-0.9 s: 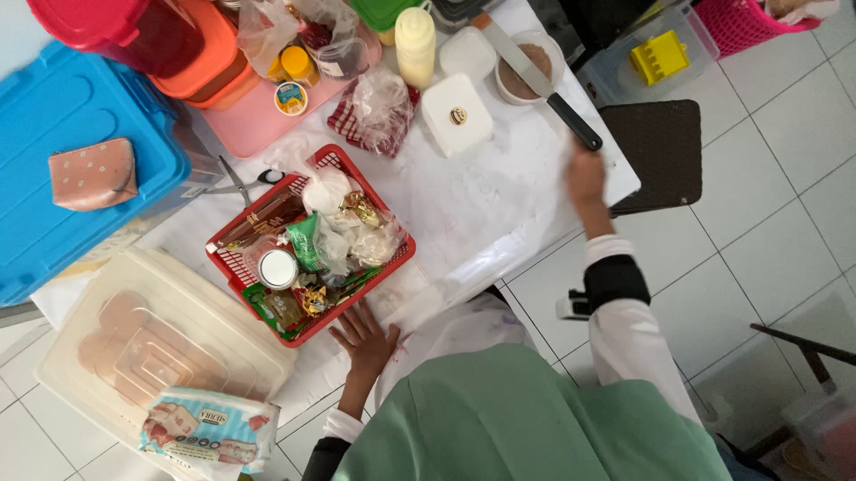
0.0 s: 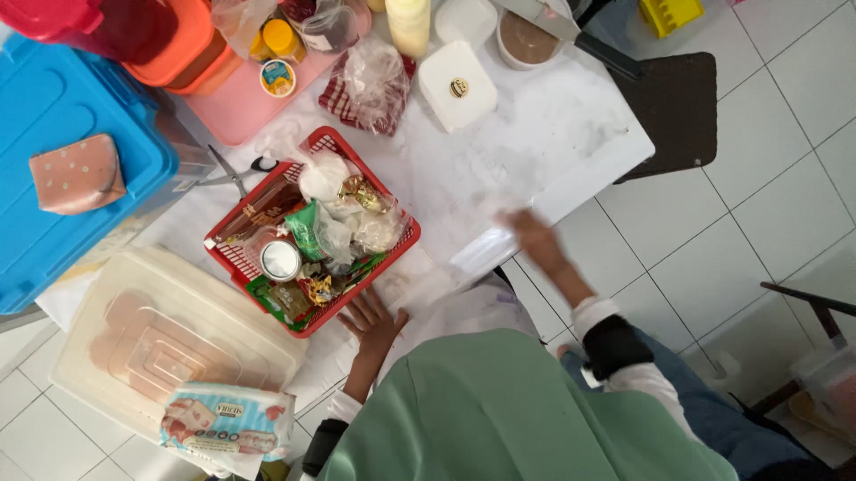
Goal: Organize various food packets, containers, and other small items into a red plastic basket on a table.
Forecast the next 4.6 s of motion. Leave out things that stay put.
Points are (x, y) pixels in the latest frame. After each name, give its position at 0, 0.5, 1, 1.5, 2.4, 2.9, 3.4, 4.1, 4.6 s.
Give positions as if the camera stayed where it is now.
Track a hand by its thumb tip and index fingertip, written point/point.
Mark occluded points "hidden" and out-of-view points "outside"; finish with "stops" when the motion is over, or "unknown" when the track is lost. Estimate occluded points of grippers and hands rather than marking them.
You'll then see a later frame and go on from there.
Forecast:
red plastic basket of food packets: (312, 231) (312, 231) (312, 231) (312, 231) (312, 231) (312, 231) (312, 231) (292, 227) (367, 251)
crumpled white wipe: (506, 214) (525, 175) (574, 176) (490, 208) (288, 432) (300, 430) (342, 366) (358, 405) (358, 405)
left hand: (401, 306)/(365, 284) (407, 303)/(369, 283) (414, 305)/(371, 284) (401, 308)/(376, 285) (367, 369)/(360, 361) (360, 371)/(338, 355) (366, 353)/(366, 339) (314, 301)/(319, 288) (292, 300)/(296, 290)
right hand: (521, 232)/(499, 215) (561, 195)/(551, 173) (606, 195)/(583, 163) (550, 196)/(531, 168) (397, 335)/(382, 350) (393, 341)/(383, 345) (458, 225)/(446, 215) (382, 211)/(383, 188) (460, 237)/(457, 220)

